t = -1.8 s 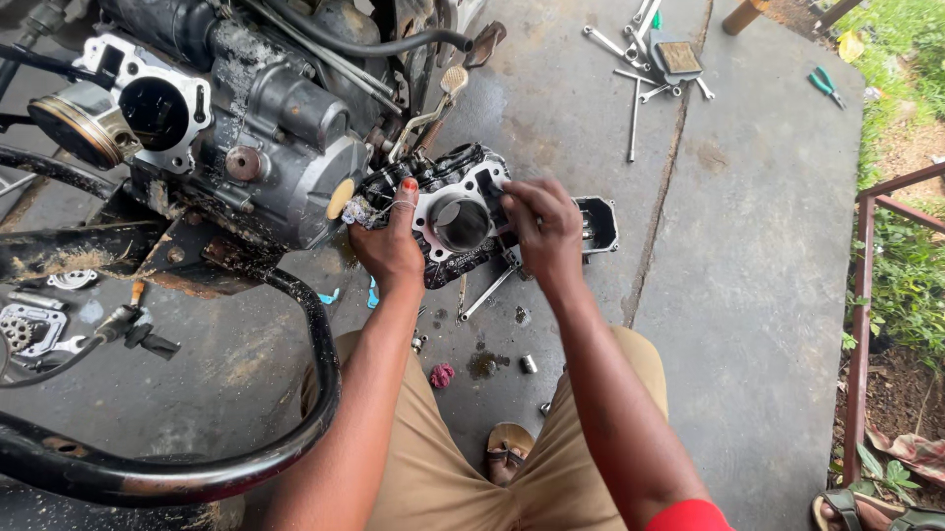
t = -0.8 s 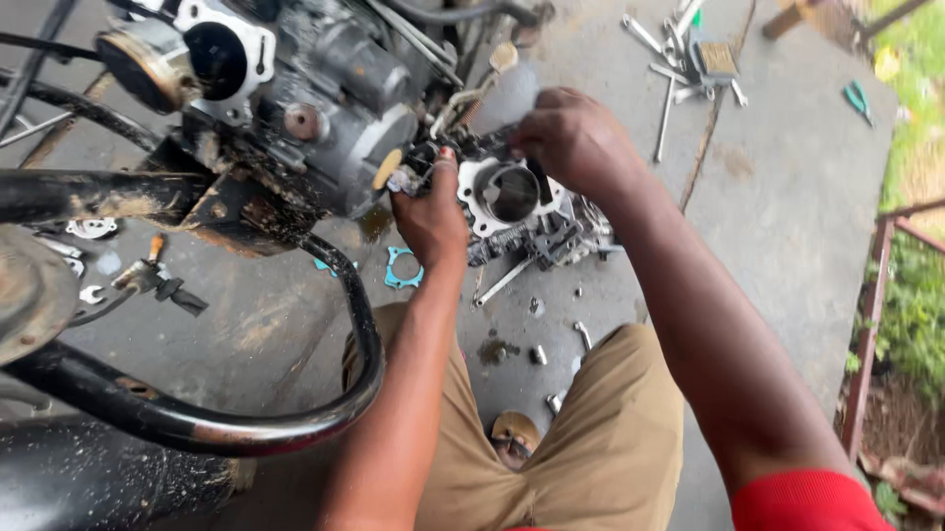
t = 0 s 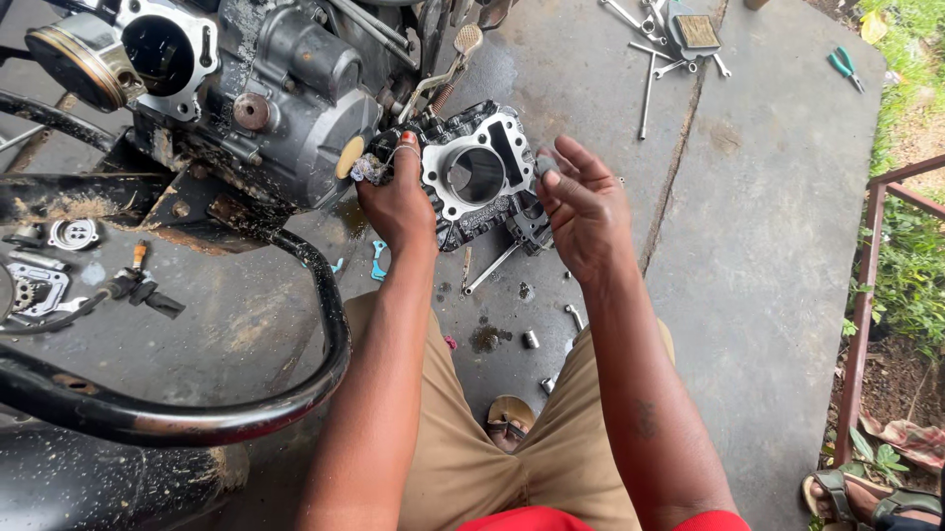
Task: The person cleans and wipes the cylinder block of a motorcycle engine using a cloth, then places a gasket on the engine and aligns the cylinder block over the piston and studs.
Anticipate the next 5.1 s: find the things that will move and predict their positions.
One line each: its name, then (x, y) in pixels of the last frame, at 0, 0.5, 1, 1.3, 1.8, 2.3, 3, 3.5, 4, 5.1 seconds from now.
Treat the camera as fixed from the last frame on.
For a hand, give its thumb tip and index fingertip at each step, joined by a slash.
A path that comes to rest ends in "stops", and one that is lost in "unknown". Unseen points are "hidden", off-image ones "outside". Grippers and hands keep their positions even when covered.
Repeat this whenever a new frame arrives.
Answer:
small grey abrasive piece: (545, 167) (541, 208) (503, 196) hidden hidden hidden hidden hidden hidden hidden
right hand: (555, 173)/(561, 148) (565, 187)/(550, 181) (511, 197)/(518, 187) (488, 215)/(491, 206) (474, 219)/(479, 213) (490, 205)/(485, 196) (461, 214)/(459, 206) (495, 217)/(482, 213) (482, 224)/(481, 212) (450, 254)/(485, 205)

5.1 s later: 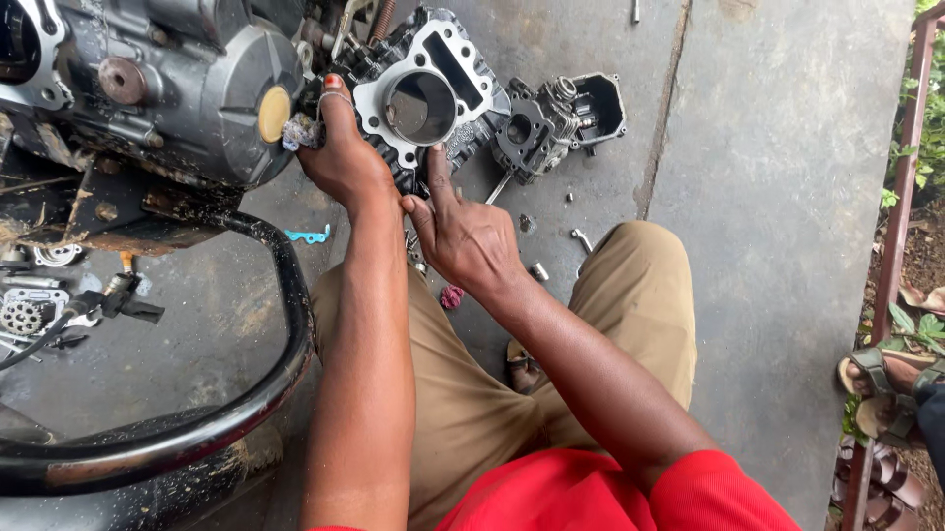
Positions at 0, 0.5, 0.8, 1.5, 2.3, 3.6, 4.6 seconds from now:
finned metal cylinder block: (416, 103) (414, 107) (474, 126) (455, 104) (468, 106) (469, 97) (466, 94)
small crumpled pale cloth: (303, 131) (295, 134) (360, 137) (337, 120) (352, 126) (352, 120) (351, 118)
left hand: (330, 85)/(329, 80) (326, 106)/(329, 96) (393, 97)/(383, 108) (365, 79)/(344, 89) (379, 84)/(360, 102) (382, 78)/(356, 96) (380, 76)/(357, 101)
right hand: (415, 206)/(446, 142) (416, 221)/(417, 154) (456, 223)/(456, 170) (454, 210)/(442, 144) (473, 199)/(460, 133) (499, 136)/(500, 120) (492, 139)/(501, 146)

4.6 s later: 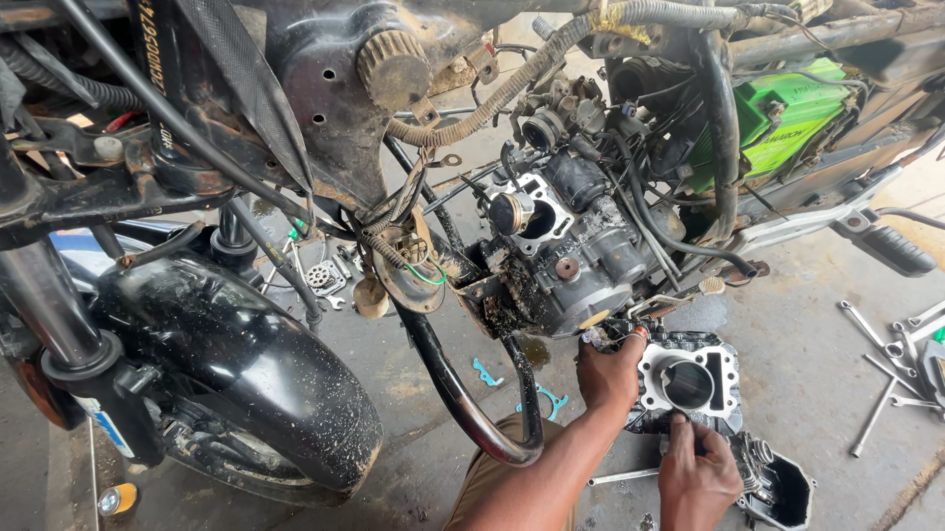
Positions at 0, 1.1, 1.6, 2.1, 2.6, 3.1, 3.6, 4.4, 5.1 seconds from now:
finned metal cylinder block: (685, 382) (635, 372) (626, 351) (630, 405) (631, 393) (633, 382) (668, 391) (670, 387) (668, 383)
small grey abrasive piece: (678, 419) (694, 425) (676, 384) hidden hidden hidden hidden (656, 420) (650, 410)
small crumpled pale cloth: (598, 336) (561, 336) (552, 315) hidden hidden hidden (588, 341) stops
left hand: (640, 333)/(606, 329) (603, 325)/(594, 325) (590, 306)/(582, 301) (664, 364)/(665, 371) (708, 376)/(705, 385) (602, 332)/(599, 340) (633, 335)/(614, 326) (634, 339)/(622, 330) (625, 334)/(618, 326)
right hand: (680, 421)/(681, 431) (706, 425)/(705, 434) (676, 384)/(684, 396) (682, 380)/(686, 402) (664, 369)/(680, 379) (700, 354)/(718, 358) (710, 356)/(722, 360) (663, 423)/(660, 430) (673, 418)/(673, 428)

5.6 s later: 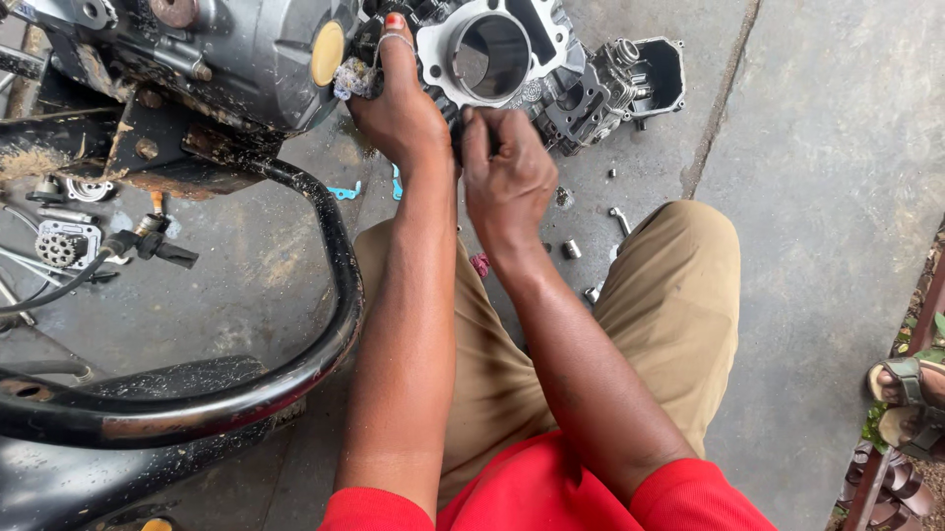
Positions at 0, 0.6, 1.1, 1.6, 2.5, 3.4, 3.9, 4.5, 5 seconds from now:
left hand: (393, 29)/(383, 28) (389, 19)/(372, 15) (389, 29)/(406, 47) (399, 25)/(399, 38) (380, 39)/(372, 32) (384, 28)/(368, 36) (385, 40)/(388, 39) (389, 29)/(385, 36) (382, 25)/(400, 32)
right hand: (484, 110)/(493, 119) (449, 92)/(434, 90) (417, 48)/(430, 50) (428, 52)/(415, 21) (430, 17)/outside (433, 23)/(438, 7) unknown

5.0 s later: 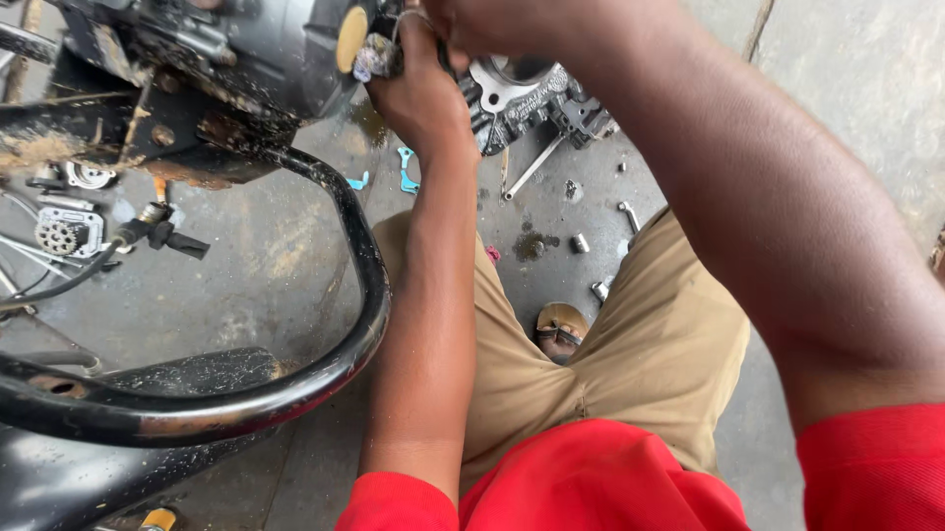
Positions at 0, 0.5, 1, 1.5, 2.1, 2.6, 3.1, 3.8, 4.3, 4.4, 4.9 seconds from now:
small grey abrasive piece: hidden hidden (573, 21) outside (643, 137) (612, 180) (594, 57) (593, 3) (593, 58) (585, 60) (586, 28)
left hand: (409, 17)/(424, 25) (411, 19)/(408, 9) (409, 14)/(401, 7) (409, 27)/(412, 23) (408, 20)/(408, 15) (407, 19)/(404, 10) (414, 15)/(399, 7) (408, 23)/(400, 21) (418, 14)/(409, 18) (418, 16)/(415, 16) (413, 23)/(403, 23)

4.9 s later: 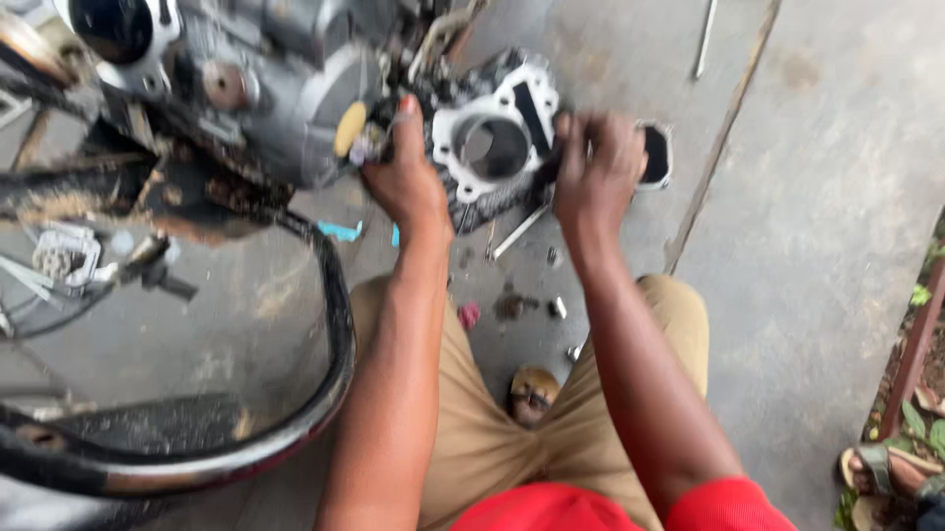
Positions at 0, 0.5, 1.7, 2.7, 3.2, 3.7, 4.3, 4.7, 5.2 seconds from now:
finned metal cylinder block: (486, 145) (481, 151) (485, 147) (491, 146) (497, 143) (508, 147) (509, 145) (514, 138) (514, 139)
small grey abrasive piece: (561, 121) (554, 138) (591, 143) (554, 126) (629, 160) (573, 296) (559, 294) stops
small crumpled pale cloth: (366, 145) (367, 152) (367, 150) (371, 147) (373, 143) (383, 145) (385, 142) stops
left hand: (405, 108)/(398, 104) (402, 117)/(391, 109) (403, 109)/(403, 103) (403, 111)/(406, 104) (406, 105)/(410, 99) (418, 105)/(397, 107) (421, 103)/(395, 110) (428, 99)/(403, 111) (429, 99)/(411, 116)
right hand: (566, 127)/(578, 139) (557, 141)/(574, 152) (602, 140)/(598, 129) (559, 130)/(564, 127) (622, 164)/(625, 166) (572, 287)/(568, 276) (558, 287)/(558, 277) stops

